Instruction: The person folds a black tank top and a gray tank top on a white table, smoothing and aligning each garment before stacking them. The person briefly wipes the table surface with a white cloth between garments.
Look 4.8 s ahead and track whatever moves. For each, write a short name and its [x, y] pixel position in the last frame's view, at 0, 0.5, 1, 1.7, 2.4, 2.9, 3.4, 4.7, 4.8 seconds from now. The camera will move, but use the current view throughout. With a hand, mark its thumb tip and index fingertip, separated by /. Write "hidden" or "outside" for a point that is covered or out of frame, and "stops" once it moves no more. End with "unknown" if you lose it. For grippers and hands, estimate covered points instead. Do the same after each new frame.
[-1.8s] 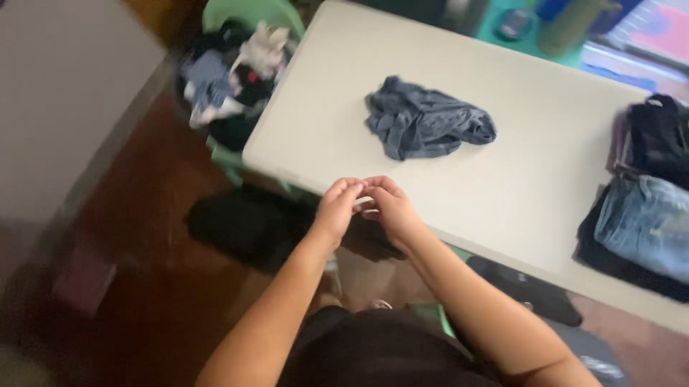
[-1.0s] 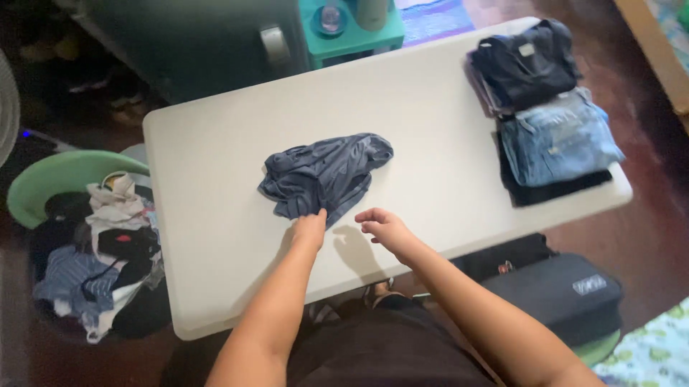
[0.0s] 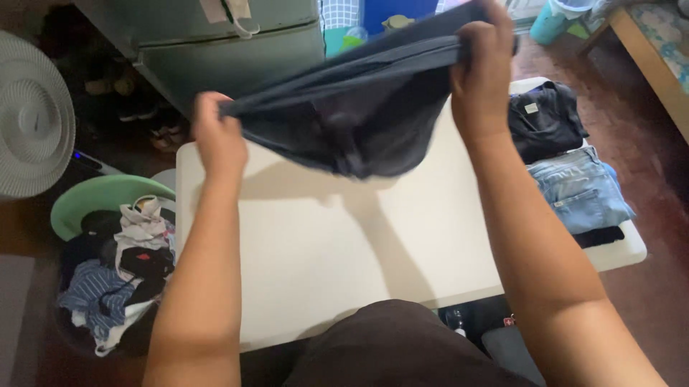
gray tank top: [361, 108] [367, 200] [363, 212] [414, 204] [339, 136] [360, 182] [406, 168] [346, 166] [341, 159]
left hand: [232, 124]/[231, 107] [356, 267]/[365, 255] [341, 209]/[326, 203] [363, 209]/[372, 197] [236, 154]/[194, 77] [213, 187]/[216, 173] [215, 215]/[216, 178] [216, 244]/[215, 244] [201, 232]/[203, 235]
right hand: [462, 66]/[462, 41] [444, 198]/[436, 204] [407, 182]/[391, 191] [436, 155]/[412, 163] [487, 96]/[452, 94] [471, 83]/[480, 62] [621, 79]/[634, 14] [455, 171]/[457, 174] [459, 157]/[455, 161]

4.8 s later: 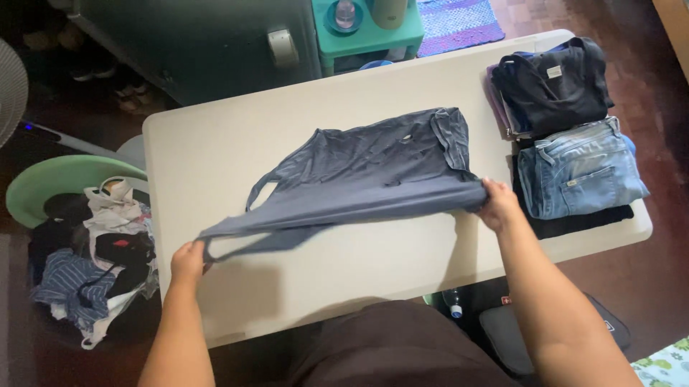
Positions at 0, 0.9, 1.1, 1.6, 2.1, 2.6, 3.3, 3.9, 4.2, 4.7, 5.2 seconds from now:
gray tank top: [361, 177] [342, 196] [338, 200] [353, 180] [370, 51] [355, 167] [344, 217] [340, 207] [345, 202] [351, 197] [397, 193]
left hand: [206, 246]/[208, 249] [182, 262]/[175, 260] [190, 265]/[176, 264] [159, 231]/[150, 228] [77, 54]/[73, 43] [189, 239]/[183, 232] [301, 271]/[295, 277] [313, 245]/[310, 248] [302, 248]/[307, 261] [282, 223]/[288, 229] [289, 238]/[278, 204]
right hand: [487, 178]/[482, 180] [449, 147]/[446, 152] [417, 194]/[428, 183] [512, 125]/[501, 129] outside [532, 189]/[530, 185] [474, 230]/[472, 225] [460, 197]/[458, 191] [466, 197]/[462, 192] [490, 185]/[486, 172] [547, 139]/[554, 124]

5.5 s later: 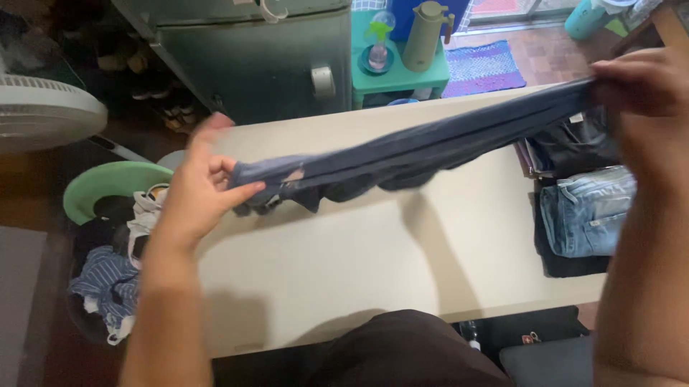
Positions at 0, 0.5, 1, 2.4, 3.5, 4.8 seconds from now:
gray tank top: [409, 153] [398, 173] [392, 116] [342, 206] [352, 211] [346, 226]
left hand: [260, 192]/[235, 141] [251, 166]/[255, 162] [254, 149]/[251, 126] [286, 257]/[274, 255] [250, 209]/[244, 196] [197, 303]/[192, 305]
right hand: [593, 95]/[595, 85] [583, 53]/[568, 54] [590, 78]/[585, 80] [428, 199]/[449, 172] [408, 136]/[402, 129] [306, 288]/[287, 276]

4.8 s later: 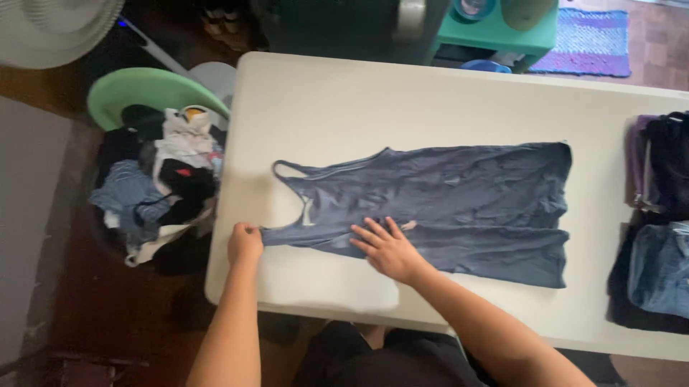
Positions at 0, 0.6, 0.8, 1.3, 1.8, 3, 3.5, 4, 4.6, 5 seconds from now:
gray tank top: [431, 210] [430, 213] [438, 208] [446, 189] [430, 179] [432, 182] [404, 225] [429, 243] [444, 247] [411, 222]
left hand: [255, 226]/[250, 225] [274, 238]/[266, 223] [310, 230]/[308, 205] [404, 221]/[400, 211] [381, 157]/[379, 140] [376, 167]/[379, 154] [295, 178]/[303, 165] [283, 196]/[283, 188] [293, 187]/[294, 179] [366, 252]/[372, 230]
right hand: [368, 259]/[352, 239] [398, 268]/[393, 244] [470, 255]/[462, 233] [575, 232]/[577, 219] [546, 139]/[550, 136] [582, 164]/[580, 161] [505, 252]/[499, 241] [403, 269]/[403, 253] [421, 265]/[423, 259] [516, 237]/[526, 234]

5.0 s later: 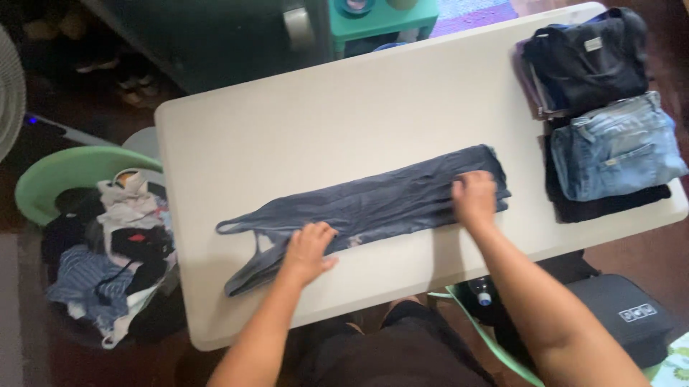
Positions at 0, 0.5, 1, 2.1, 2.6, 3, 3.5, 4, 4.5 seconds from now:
gray tank top: [361, 212] [351, 215] [326, 236] [316, 244] [269, 262] [282, 255] [306, 246] [422, 206] [561, 94]
left hand: [331, 255]/[328, 233] [341, 250]/[334, 234] [372, 224]/[354, 213] [315, 258]/[295, 233] [250, 265]/[253, 262] [276, 278]/[266, 268] [256, 222]/[300, 209] [378, 167]/[413, 172] [532, 94]/[507, 84]
right hand: [454, 186]/[461, 180] [459, 192]/[471, 189] [397, 219]/[405, 205] [348, 241]/[361, 233] [279, 286]/[282, 272] [296, 255]/[310, 245] [328, 303]/[323, 279] [447, 213]/[452, 197] [596, 101]/[622, 69]

